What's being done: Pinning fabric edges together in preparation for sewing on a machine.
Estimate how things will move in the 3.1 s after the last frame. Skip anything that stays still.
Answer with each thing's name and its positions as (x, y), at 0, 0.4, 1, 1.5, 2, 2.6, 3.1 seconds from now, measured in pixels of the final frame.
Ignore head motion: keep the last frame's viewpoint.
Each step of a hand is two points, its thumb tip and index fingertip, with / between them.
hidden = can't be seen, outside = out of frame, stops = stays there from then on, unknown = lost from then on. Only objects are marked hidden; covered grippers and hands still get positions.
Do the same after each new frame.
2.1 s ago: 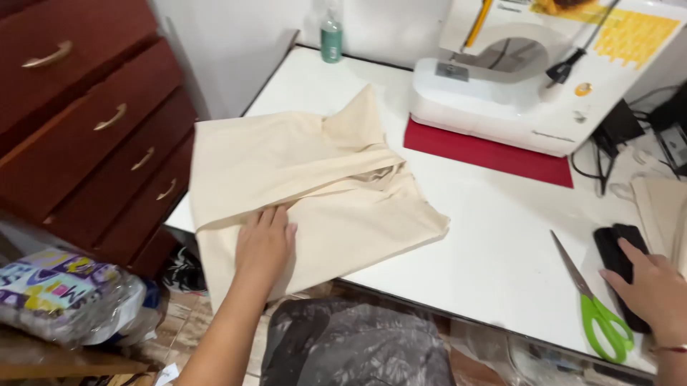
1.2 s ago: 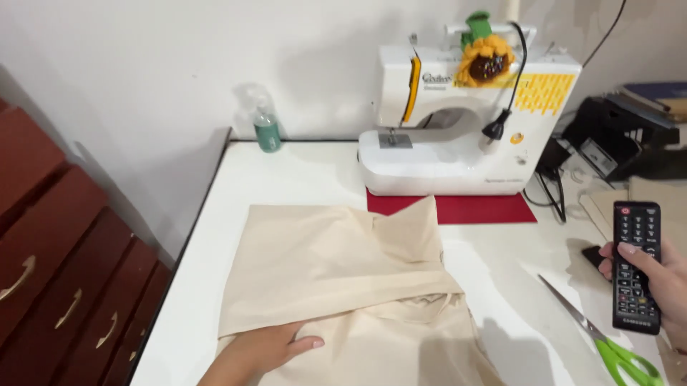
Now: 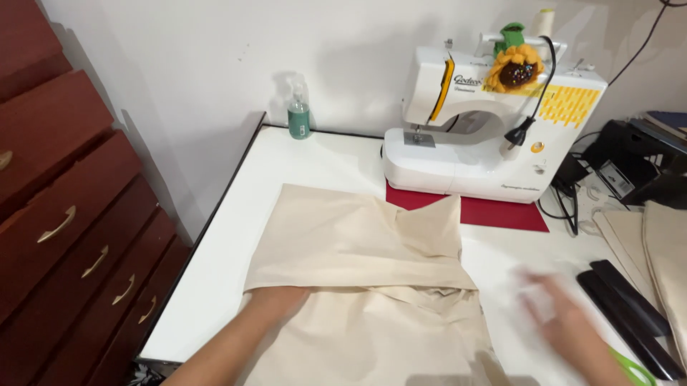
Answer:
cream fabric cushion cover: (363, 289) (358, 272) (345, 266) (363, 267) (364, 274) (373, 279) (377, 277)
left hand: (327, 279)/(323, 253) (328, 261)/(324, 234) (312, 246)/(303, 224) (322, 290)/(317, 286) (322, 261)/(306, 246) (343, 276)/(338, 273) (257, 383)/(284, 351)
right hand: (525, 303)/(522, 275) (406, 296)/(402, 263) (410, 294)/(411, 264) (395, 233)/(404, 230) (414, 259)/(420, 252) (444, 301)/(436, 286) outside/(509, 361)

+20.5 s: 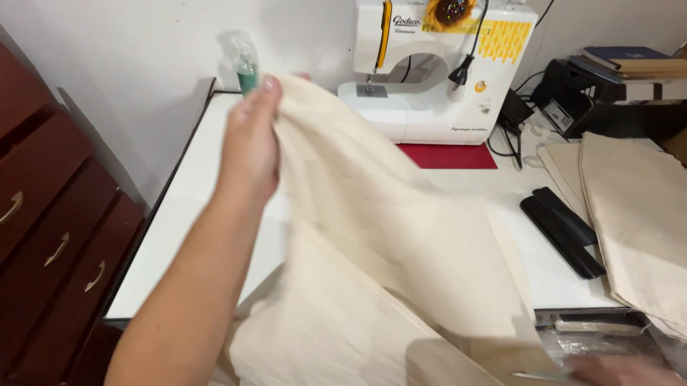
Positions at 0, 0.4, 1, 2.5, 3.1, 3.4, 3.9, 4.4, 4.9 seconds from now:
cream fabric cushion cover: (381, 257) (293, 234) (260, 265) (353, 237) (361, 234) (365, 235) (368, 233) (363, 234) (337, 218)
green-handled scissors: hidden (617, 240) (590, 227) stops
left hand: (275, 79)/(303, 81) (113, 113)/(137, 101) (100, 216)/(62, 205) (310, 222)/(299, 223) (338, 218)/(326, 222) (341, 221)/(328, 228) (335, 218)/(320, 226) (280, 289)/(292, 285) (247, 237)/(256, 228)

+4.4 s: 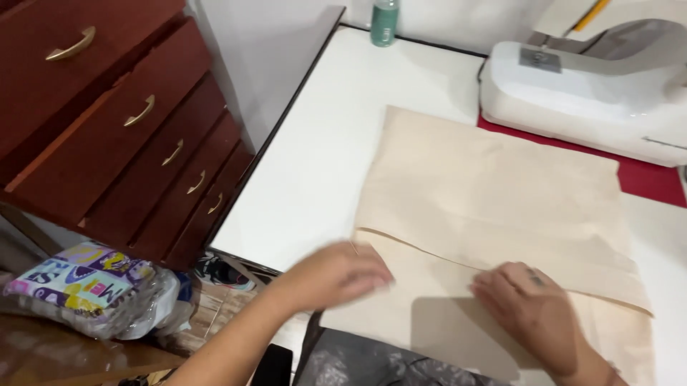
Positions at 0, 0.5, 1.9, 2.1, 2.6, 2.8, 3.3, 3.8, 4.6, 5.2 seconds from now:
cream fabric cushion cover: (499, 252) (470, 221) (494, 224) (494, 224) (520, 234) (524, 238) (527, 233) (524, 222) (519, 224) (515, 221)
left hand: (380, 279)/(392, 276) (348, 201)/(360, 193) (338, 215)/(360, 188) (343, 208)/(362, 184) (558, 272)/(591, 258) (632, 286)/(657, 283) (633, 278)/(634, 282) (620, 277)/(621, 278) (622, 282)/(622, 277) (609, 275)/(616, 270)
right hand: (474, 289)/(476, 278) (374, 232)/(360, 221) (532, 261)/(578, 218) (554, 257)/(585, 225) (638, 287)/(639, 293) (627, 295)/(634, 302) (639, 304)/(634, 315) (639, 299)/(631, 315) (627, 300)/(627, 307) (626, 297)/(629, 307)

